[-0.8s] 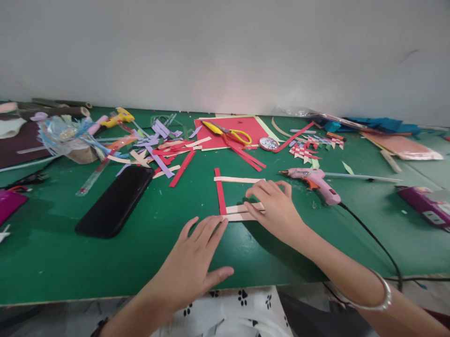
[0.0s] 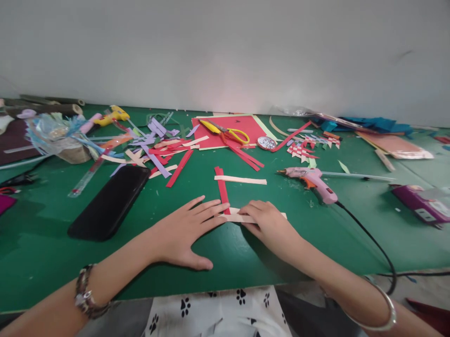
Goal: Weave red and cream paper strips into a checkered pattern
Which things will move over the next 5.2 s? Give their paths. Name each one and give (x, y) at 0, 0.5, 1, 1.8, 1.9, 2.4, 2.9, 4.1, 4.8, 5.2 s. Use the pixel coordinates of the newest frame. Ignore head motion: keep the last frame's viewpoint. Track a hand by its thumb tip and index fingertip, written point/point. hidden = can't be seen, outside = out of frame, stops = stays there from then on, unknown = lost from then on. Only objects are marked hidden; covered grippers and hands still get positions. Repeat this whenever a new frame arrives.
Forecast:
cream paper strip: (236, 211) (237, 210) (241, 211) (242, 211) (244, 211) (238, 212) (237, 209) (234, 211) (233, 211) (253, 209)
right hand: (243, 221)/(238, 221) (239, 215)/(245, 225) (248, 211)/(257, 223) (250, 212)/(255, 216) (250, 209)/(253, 209) (245, 211)/(249, 216) (236, 209)/(235, 204) (235, 207)/(233, 210) (236, 209)/(234, 213) (238, 185)/(235, 177)

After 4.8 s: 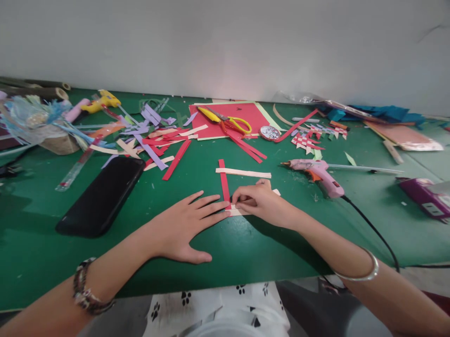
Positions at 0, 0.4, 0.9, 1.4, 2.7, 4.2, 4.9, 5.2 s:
cream paper strip: (243, 173) (238, 172) (234, 175) (243, 174) (238, 196) stops
cream paper strip: (234, 206) (255, 204) (255, 204) (255, 204) (255, 204) (240, 205) (236, 207) (237, 207)
right hand: (237, 204)/(235, 208) (239, 178)/(236, 169) (238, 175)/(237, 179) (233, 171)/(232, 175) (239, 194)/(240, 200) (238, 216)/(235, 207) (244, 208)/(243, 207) (243, 208)/(248, 211)

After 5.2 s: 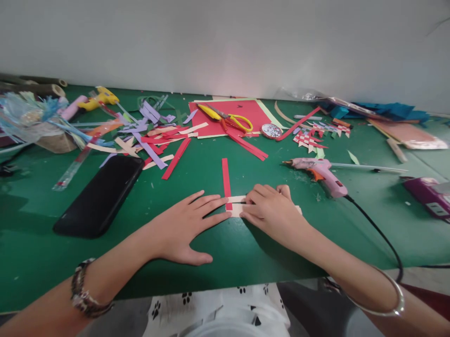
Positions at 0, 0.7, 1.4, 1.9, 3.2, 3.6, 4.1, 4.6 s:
cream paper strip: (241, 198) (238, 201) (240, 201) (242, 202) (234, 201) (238, 201) (259, 203) (259, 203)
cream paper strip: (238, 207) (260, 207) stops
right hand: (244, 208)/(250, 211) (245, 200)/(240, 202) (248, 203)/(241, 206) (233, 218)/(228, 199) (240, 213)/(231, 211) (236, 197)/(226, 191) (227, 169)/(216, 159) (224, 162)/(225, 165)

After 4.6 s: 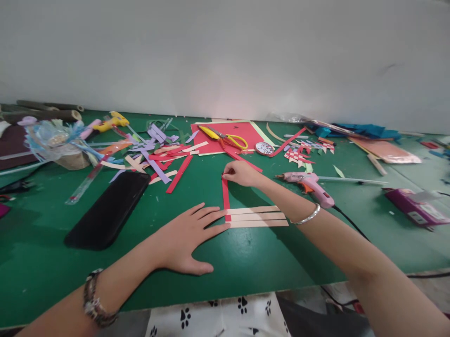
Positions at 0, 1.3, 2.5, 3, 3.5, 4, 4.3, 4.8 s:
short red paper strip: (226, 197) (225, 197) (233, 184) stops
long red paper strip: (243, 159) (243, 159) (242, 167) (241, 201) (245, 204) (247, 190) (245, 185) (264, 180)
left hand: (210, 273)/(231, 228) (210, 272)/(231, 227) (209, 272)/(232, 226) (227, 208)/(226, 183) (240, 202)/(232, 215) (245, 204)/(233, 211) (247, 204)/(233, 211) (247, 204)/(243, 214)
right hand: (223, 177)/(224, 179) (224, 205)/(217, 181) (230, 161)/(230, 156) (245, 189)/(243, 196) (243, 192)/(240, 196) (248, 189)/(249, 180) (244, 194)/(244, 185) (256, 185)/(265, 171)

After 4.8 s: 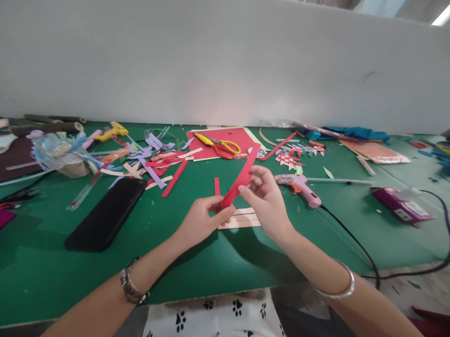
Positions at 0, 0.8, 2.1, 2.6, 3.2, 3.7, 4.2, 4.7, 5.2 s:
long red paper strip: (241, 181) (236, 173) (196, 185) (208, 202) (207, 193) (202, 214) (231, 198) (251, 220) (248, 230)
left hand: (233, 204)/(230, 214) (220, 191)/(214, 198) (187, 163)/(185, 182) (194, 165)/(188, 183) (193, 162)/(187, 179) (206, 188)/(194, 202) (232, 210)/(231, 210) (235, 217)/(224, 237) (238, 220)/(228, 228)
right hand: (240, 186)/(249, 173) (239, 181)/(252, 168) (205, 187)/(205, 202) (212, 191)/(203, 205) (208, 194)/(205, 210) (223, 200)/(215, 196) (238, 183)/(243, 186) (254, 226)/(248, 217) (256, 238)/(253, 239)

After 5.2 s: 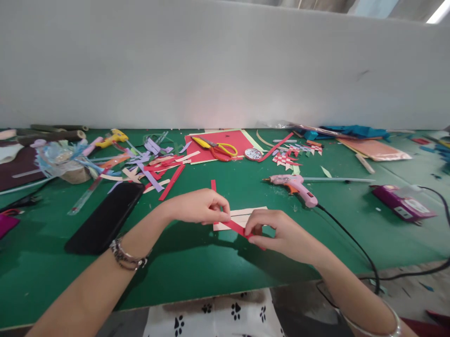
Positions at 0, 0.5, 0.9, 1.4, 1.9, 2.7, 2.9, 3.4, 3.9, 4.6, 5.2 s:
cream paper strip: (225, 227) (225, 227) (225, 227) (244, 221) (238, 198) (245, 221) (241, 224) stops
long red paper strip: (239, 229) (256, 200) (272, 207) (275, 204) (263, 203) (256, 234) (261, 251) (259, 255) (260, 260) (261, 263) (260, 264)
left hand: (231, 220)/(221, 228) (231, 200)/(231, 200) (228, 230)/(226, 229) (226, 223)/(223, 228) (222, 218)/(218, 228) (233, 243)/(237, 226) (234, 250)/(237, 227) (231, 231)/(229, 226) (231, 224)/(236, 217) (219, 226)/(224, 226) (229, 226)/(231, 220)
right hand: (249, 238)/(246, 239) (257, 215)/(259, 219) (269, 207)/(271, 210) (274, 204)/(275, 204) (260, 219)/(261, 226) (262, 235)/(263, 243) (268, 238)/(257, 243) (256, 232)/(243, 228) stops

